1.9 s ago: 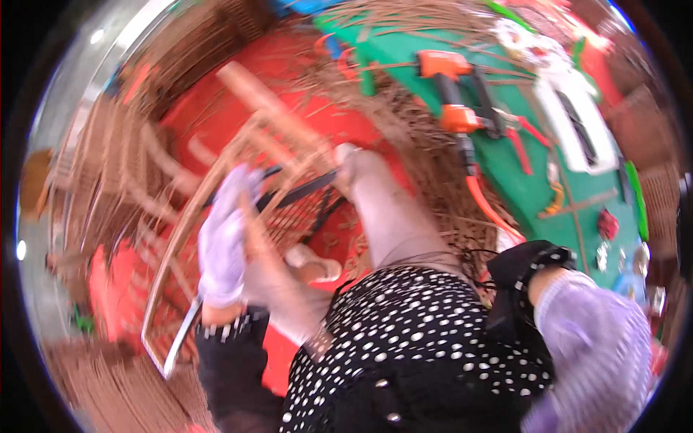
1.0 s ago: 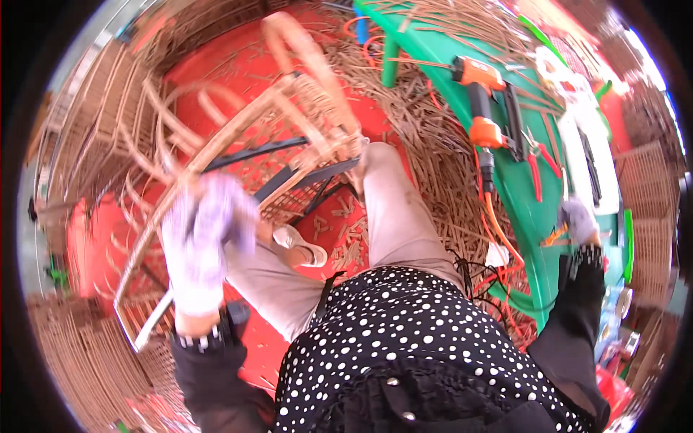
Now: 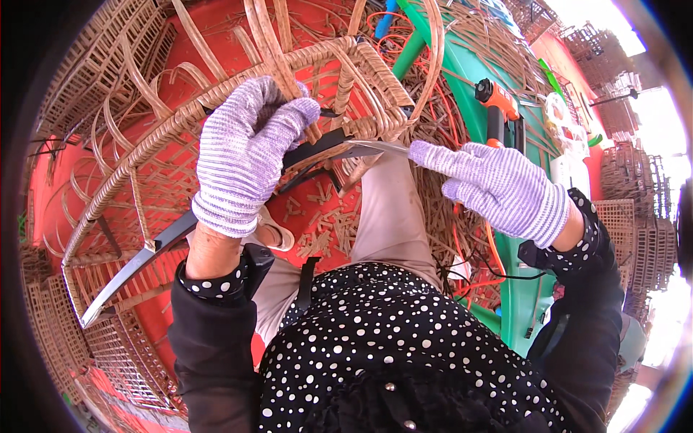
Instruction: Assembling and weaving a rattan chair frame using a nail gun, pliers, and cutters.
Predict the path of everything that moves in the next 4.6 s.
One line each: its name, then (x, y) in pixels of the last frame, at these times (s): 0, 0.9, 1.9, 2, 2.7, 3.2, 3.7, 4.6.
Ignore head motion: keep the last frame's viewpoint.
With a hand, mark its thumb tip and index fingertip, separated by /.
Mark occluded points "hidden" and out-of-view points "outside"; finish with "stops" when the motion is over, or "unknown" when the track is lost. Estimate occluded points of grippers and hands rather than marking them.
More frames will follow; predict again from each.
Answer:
red-handled cutting pliers: (532, 191) (532, 191) (532, 191) (532, 191) (532, 191) (544, 196) (415, 196) (470, 178)
yellow-handled scissors: (398, 150) (403, 149) (390, 156) (394, 155) (539, 248) stops
woven rattan chair frame: (206, 179) (207, 162) (211, 165) (212, 164) (303, 142) stops
bunch of tan rattan strips: (271, 49) (282, 33) (295, 46) (292, 43) (239, 62) (245, 55) (314, 109) (289, 91)
left hand: (304, 105)/(304, 101) (326, 114)/(322, 103) (339, 125)/(337, 109) (337, 116)/(335, 102) (293, 106)/(285, 106) (313, 80)/(311, 72) (406, 102)/(401, 98) (393, 114)/(384, 106)
right hand: (453, 187)/(416, 148) (482, 176)/(404, 148) (447, 180)/(396, 145) (449, 178)/(398, 142) (540, 234)/(548, 234) (533, 194)/(543, 179) (385, 233)/(406, 158) (450, 198)/(458, 180)

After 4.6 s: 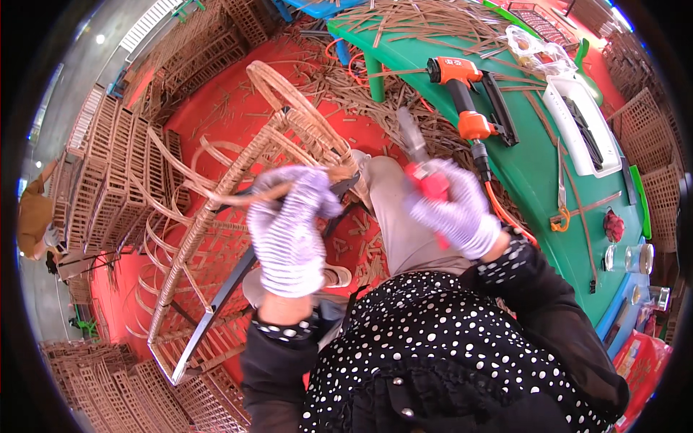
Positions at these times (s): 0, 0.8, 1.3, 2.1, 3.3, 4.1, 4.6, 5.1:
orange nail gun: (465, 95) (462, 93) (465, 82) (531, 157) (399, 176) (379, 168) (386, 163) (391, 163)
red-handled cutting pliers: (424, 173) hidden hidden hidden (550, 163) stops
woven rattan chair frame: (240, 238) (230, 237) (223, 239) (202, 292) (222, 204) stops
bunch of tan rattan strips: (233, 199) (237, 156) (235, 156) (262, 126) (228, 112) (233, 108) (237, 105) (241, 98)
left hand: (305, 173)/(300, 169) (294, 197)/(289, 187) (296, 190)/(290, 182) (315, 177)/(303, 175) (285, 136)/(277, 133) (285, 138)/(279, 139) (286, 142)/(288, 136) (290, 143)/(287, 138)
right hand: (408, 202)/(415, 180) (472, 111)/(484, 89) (461, 97)/(469, 82) (532, 207)/(526, 185) (401, 222)/(388, 203) (392, 214)/(363, 197) (398, 208)/(372, 188) (403, 213)/(384, 192)

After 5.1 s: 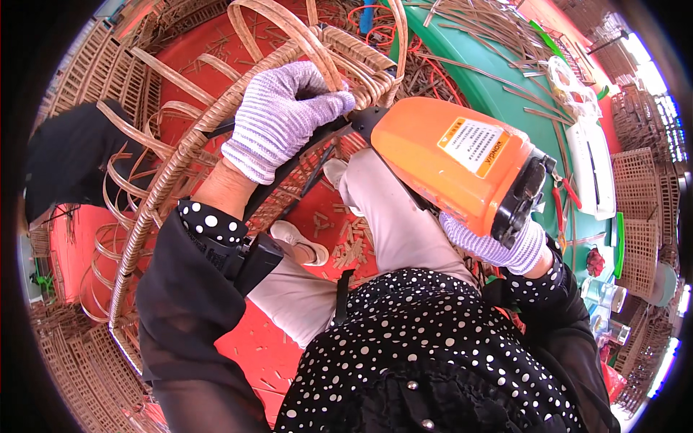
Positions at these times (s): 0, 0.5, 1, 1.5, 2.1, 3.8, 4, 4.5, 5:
orange nail gun: (455, 165) (451, 161) (538, 133) (528, 105) (525, 121) stops
yellow-handled scissors: (563, 232) (563, 232) hidden hidden (555, 218) (456, 199) (375, 203) (359, 185) (370, 188)
woven rattan chair frame: (233, 168) (231, 166) (240, 172) (240, 170) (304, 153) (247, 198) (239, 196) (242, 185) (251, 179)
bunch of tan rattan strips: (292, 27) (287, 23) (286, 25) (270, 34) (251, 45) (263, 78) (261, 74) (250, 85) (260, 84)
left hand: (343, 104)/(335, 97) (339, 101)/(330, 90) (342, 100)/(330, 93) (342, 105)/(325, 92) (313, 101)/(309, 97) (332, 172)/(299, 138) (322, 167)/(297, 128) (315, 167)/(299, 138) (337, 170)/(317, 138)
right hand: (451, 220)/(440, 194) (444, 216)/(432, 188) (524, 162)/(527, 144) (522, 117)/(537, 107) (570, 186)/(577, 184) (469, 217)/(460, 211) (384, 214)/(373, 214) (362, 195)/(354, 211) (377, 197)/(374, 211)

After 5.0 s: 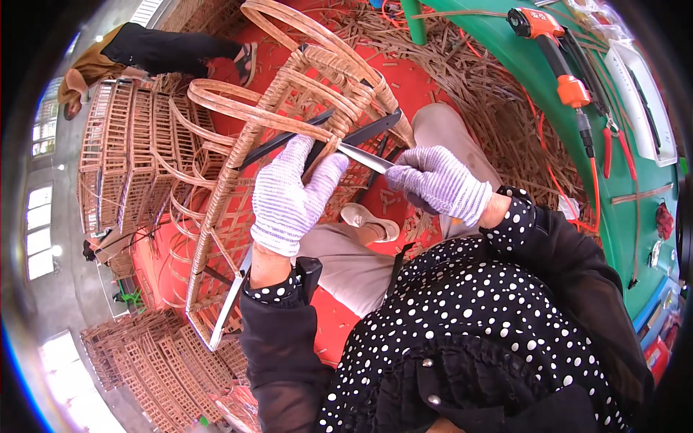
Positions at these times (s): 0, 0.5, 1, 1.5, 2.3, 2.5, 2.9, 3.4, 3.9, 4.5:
yellow-handled scissors: (381, 166) (430, 166) (419, 201) (414, 215) (404, 216) (397, 212) (374, 197) (372, 191) (413, 204) (439, 224)
woven rattan chair frame: (265, 184) (268, 192) (275, 190) (279, 196) (278, 205) (275, 199) (272, 192) (270, 193) (279, 221) (308, 224)
bunch of tan rattan strips: (247, 110) (251, 121) (252, 138) (258, 133) (264, 129) (263, 129) (251, 114) (252, 119) (273, 151) (290, 195)
left hand: (338, 158)/(316, 134) (354, 163)/(330, 132) (360, 181)/(339, 145) (359, 180)/(350, 143) (362, 173)/(345, 142) (360, 170)/(346, 143) (341, 151)/(327, 126) (342, 158)/(328, 135) (377, 188)/(353, 158) (403, 218)/(392, 195)
right hand: (389, 173)/(394, 186) (438, 176)/(442, 188) (431, 215)/(418, 228) (429, 231)/(413, 251) (410, 232)/(403, 243) (397, 228)/(393, 238) (375, 214)/(370, 226) (368, 206)/(366, 220) (423, 210)/(424, 235) (436, 236)/(449, 264)

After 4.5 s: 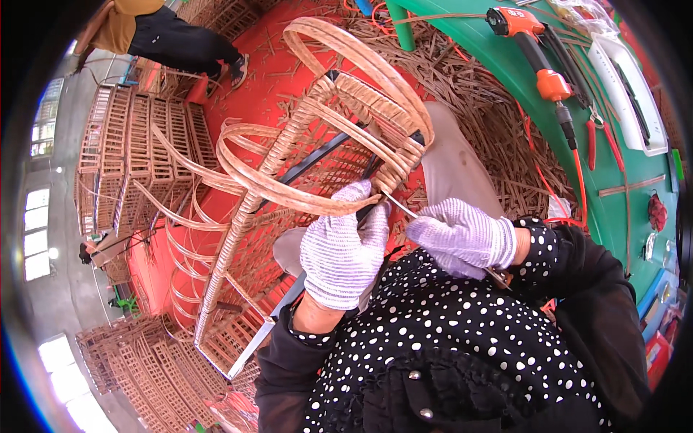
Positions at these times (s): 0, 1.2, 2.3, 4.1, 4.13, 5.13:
yellow-handled scissors: (412, 214) (416, 207) (430, 194) (397, 175) stops
woven rattan chair frame: (287, 216) (290, 209) (277, 203) (273, 188) (273, 187) (269, 181)
bunch of tan rattan strips: (271, 189) (260, 174) (259, 143) (257, 137) (257, 137) (249, 124)
left hand: (378, 211)/(366, 188) (378, 195)/(366, 187) (350, 170)/(354, 168) (351, 181)/(339, 155) (351, 180)/(339, 155) (342, 170)/(323, 143)
right hand: (408, 225)/(425, 255) (424, 226)/(430, 228) (444, 217)/(438, 197) (411, 191)/(408, 199) (410, 189)/(408, 197) (415, 202)/(386, 175)

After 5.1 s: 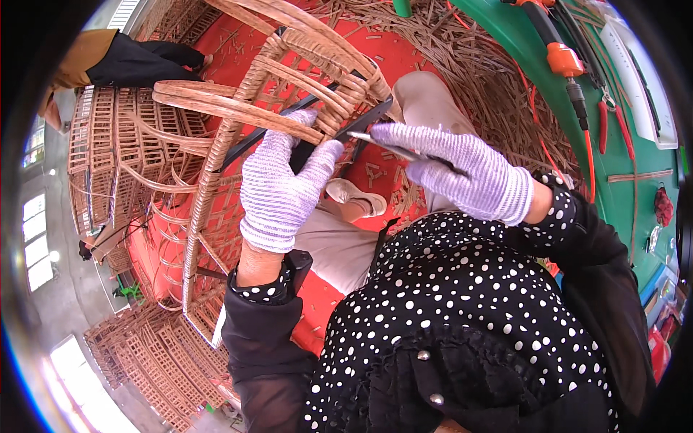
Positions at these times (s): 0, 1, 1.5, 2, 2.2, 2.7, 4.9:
yellow-handled scissors: (398, 149) (373, 150) (593, 149) (619, 174) (629, 185) stops
woven rattan chair frame: (254, 162) (250, 167) (247, 179) (255, 172) stops
bunch of tan rattan strips: (222, 106) (215, 114) (207, 91) (215, 61) stops
tan rattan strip: hidden hidden hidden (144, 124) (183, 88) (353, 182) (273, 136)
left hand: (332, 148)/(310, 119) (325, 137)/(304, 113) (324, 121)/(314, 113) (197, 104)/(202, 99) (204, 82)/(211, 85) (271, 139)/(264, 117) (276, 169)/(281, 157)
right hand: (413, 183)/(381, 152) (381, 170)/(350, 140) (587, 79)/(584, 53) (508, 65)/(498, 43) (462, 96)/(449, 74) (265, 145)/(290, 182) (334, 172)/(331, 166)

